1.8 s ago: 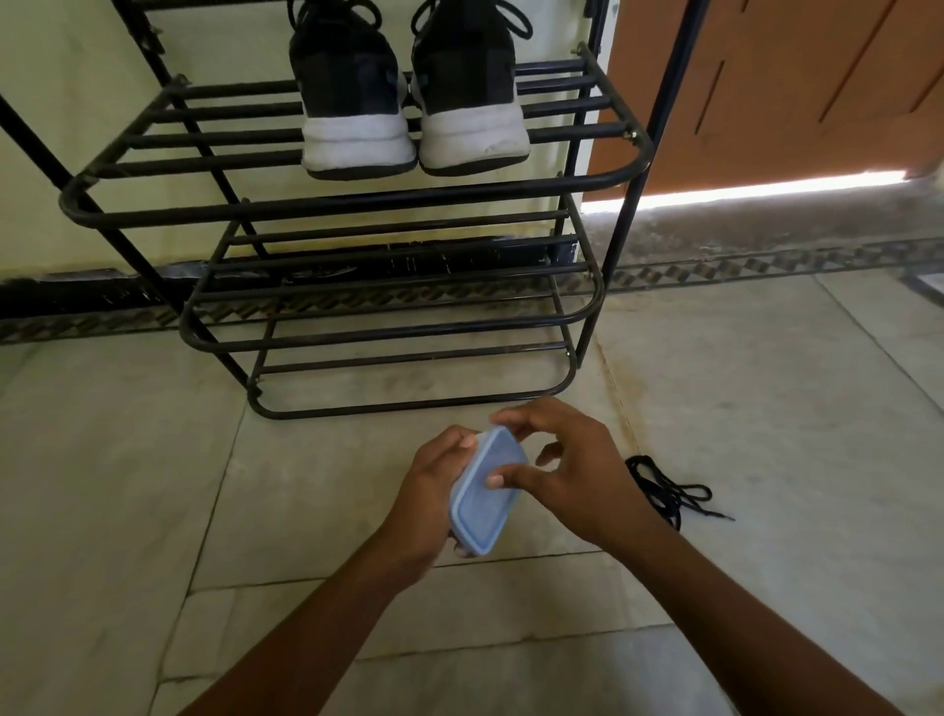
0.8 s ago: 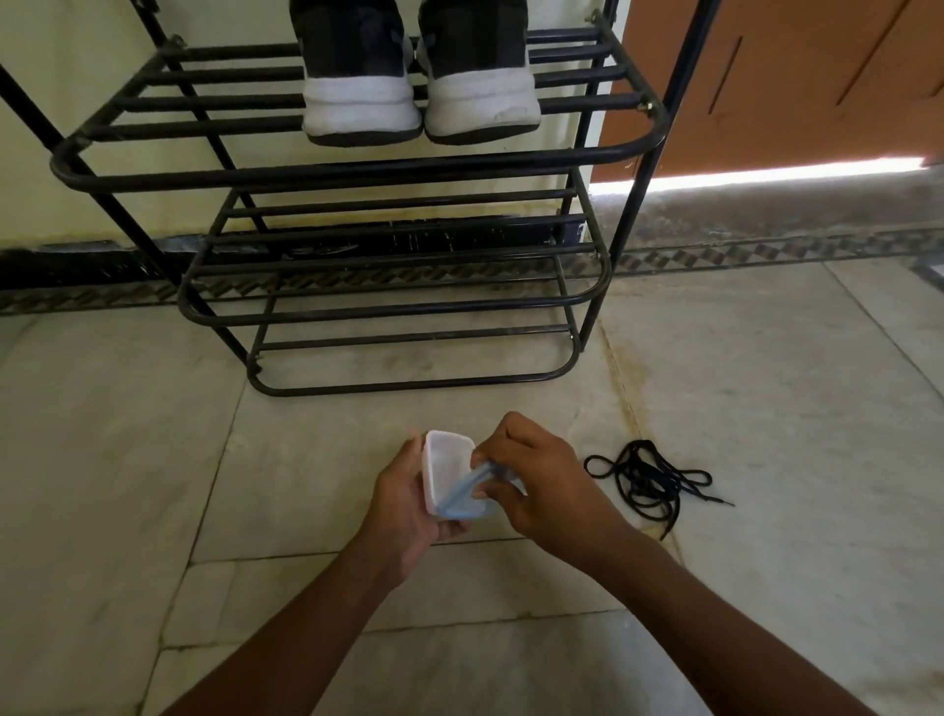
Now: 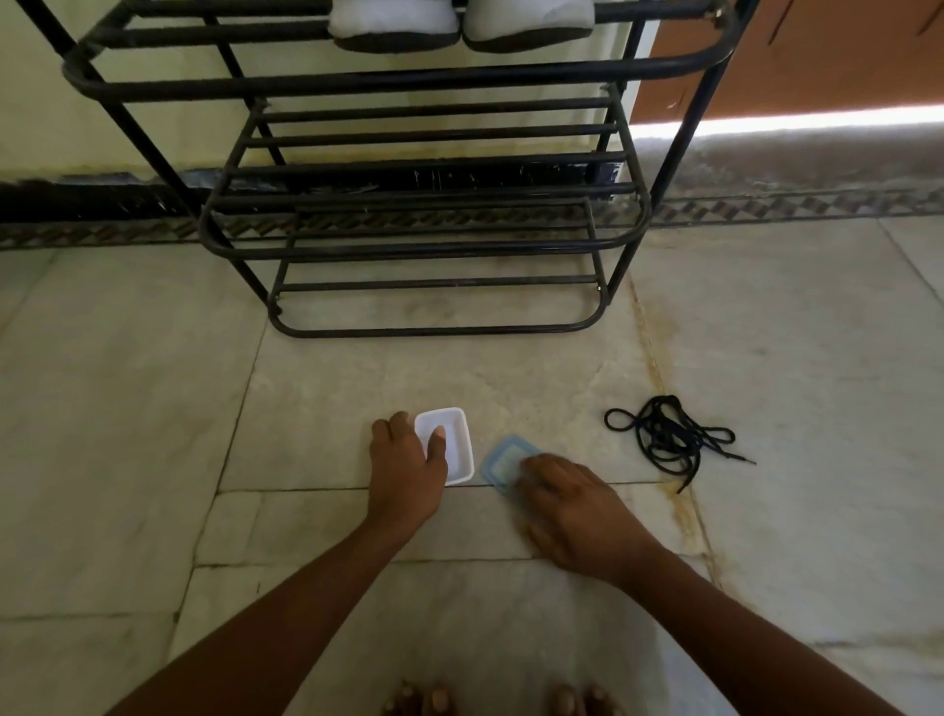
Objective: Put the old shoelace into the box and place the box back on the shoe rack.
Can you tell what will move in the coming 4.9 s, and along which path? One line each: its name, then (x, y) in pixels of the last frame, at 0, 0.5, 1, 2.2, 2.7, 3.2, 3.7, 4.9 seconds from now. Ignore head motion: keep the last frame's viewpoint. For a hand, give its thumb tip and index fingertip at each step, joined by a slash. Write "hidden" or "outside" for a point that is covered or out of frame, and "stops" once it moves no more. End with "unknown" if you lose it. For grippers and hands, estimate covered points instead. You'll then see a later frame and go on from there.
translucent blue lid: (510, 464) (517, 479) (525, 495) stops
black shoelace: (670, 435) (668, 428) (670, 445) (490, 426) (418, 437) (422, 437) (427, 440) (430, 448)
left hand: (436, 432)/(410, 422) (574, 459)/(574, 420) (618, 465)/(646, 395) (463, 429)/(478, 409) (415, 451)/(420, 410) (405, 438)/(416, 410) (418, 437)/(422, 422) (418, 438)/(429, 431)
right hand: (529, 520)/(522, 483) (672, 447)/(688, 408) (665, 468)/(689, 424) (500, 423)/(489, 420) (454, 435)/(452, 435) (461, 438)/(458, 442) (455, 422)/(442, 426) (457, 446)/(454, 448)

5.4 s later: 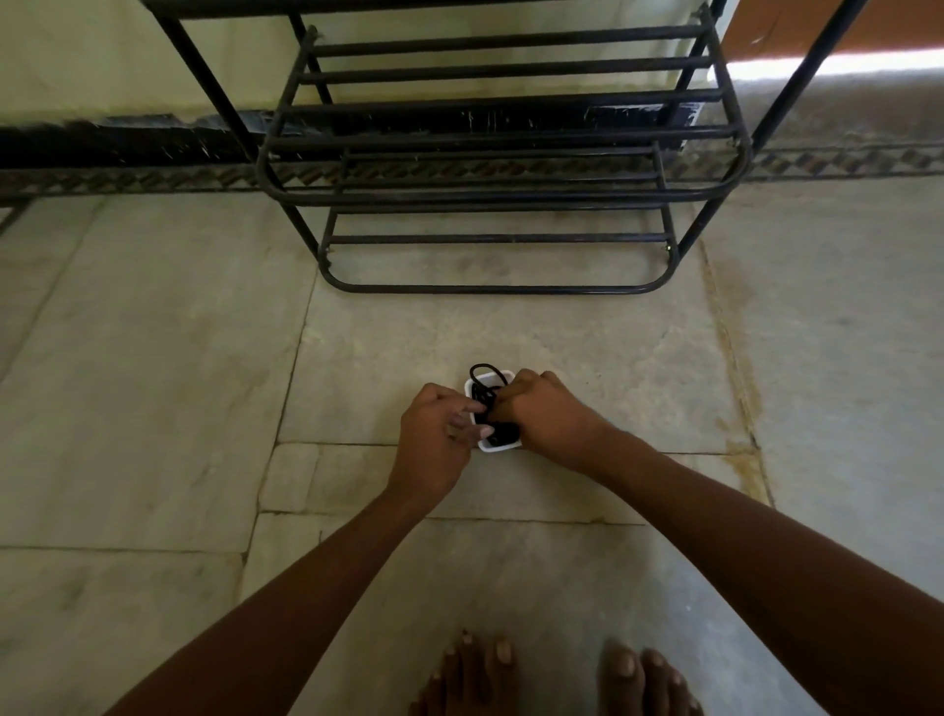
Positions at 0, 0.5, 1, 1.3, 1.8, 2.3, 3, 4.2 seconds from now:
translucent blue lid: (588, 465) (588, 465) (588, 465) (588, 465) (588, 465) hidden hidden (579, 429)
left hand: (483, 430)/(480, 409) (474, 427)/(481, 424) (481, 425)/(477, 416) (481, 426)/(479, 396) (487, 416)/(488, 421) (478, 424)/(487, 415) (476, 436)/(489, 421) (506, 422)/(498, 416)
right hand: (492, 426)/(489, 428) (498, 378)/(495, 365) (510, 403)/(500, 402) (511, 423)/(499, 421) (524, 432)/(496, 429) (508, 425)/(498, 424) (523, 431)/(502, 429) (561, 460)/(595, 400)

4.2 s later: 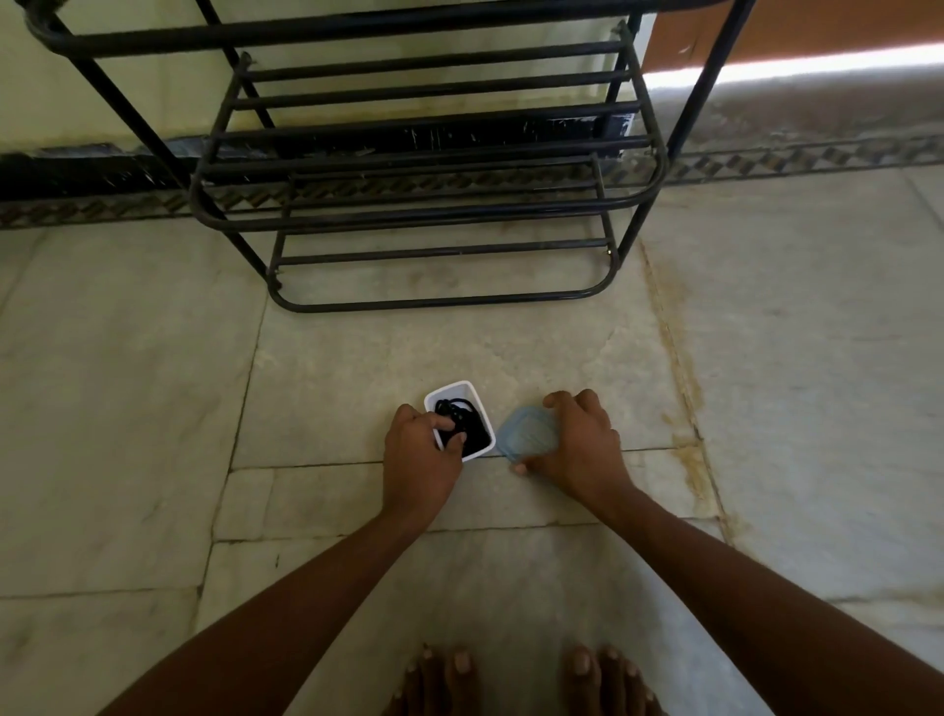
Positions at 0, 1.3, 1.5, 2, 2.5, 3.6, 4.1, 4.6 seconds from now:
small white plastic box: (460, 421) (469, 434) (472, 434) (476, 440) (478, 441) (565, 242) (580, 121) (576, 120)
translucent blue lid: (529, 434) (481, 435) (474, 430) (472, 438) (474, 443) (606, 209) (611, 82) (603, 83)
black shoelace: (462, 424) (475, 434) (475, 434) (474, 440) (476, 440) (565, 237) (582, 107) (577, 106)
left hand: (460, 432)/(452, 426) (447, 443)/(449, 436) (437, 434)/(442, 414) (454, 438)/(453, 406) (473, 464)/(449, 410) (541, 288)/(525, 232) (555, 151)/(547, 105) (559, 138)/(550, 112)
right hand: (514, 465)/(546, 404) (479, 426)/(494, 387) (475, 418)/(494, 378) (494, 431)/(490, 385) (495, 454)/(491, 386) (604, 260)/(605, 229) (620, 114)/(609, 105) (609, 114)/(602, 109)

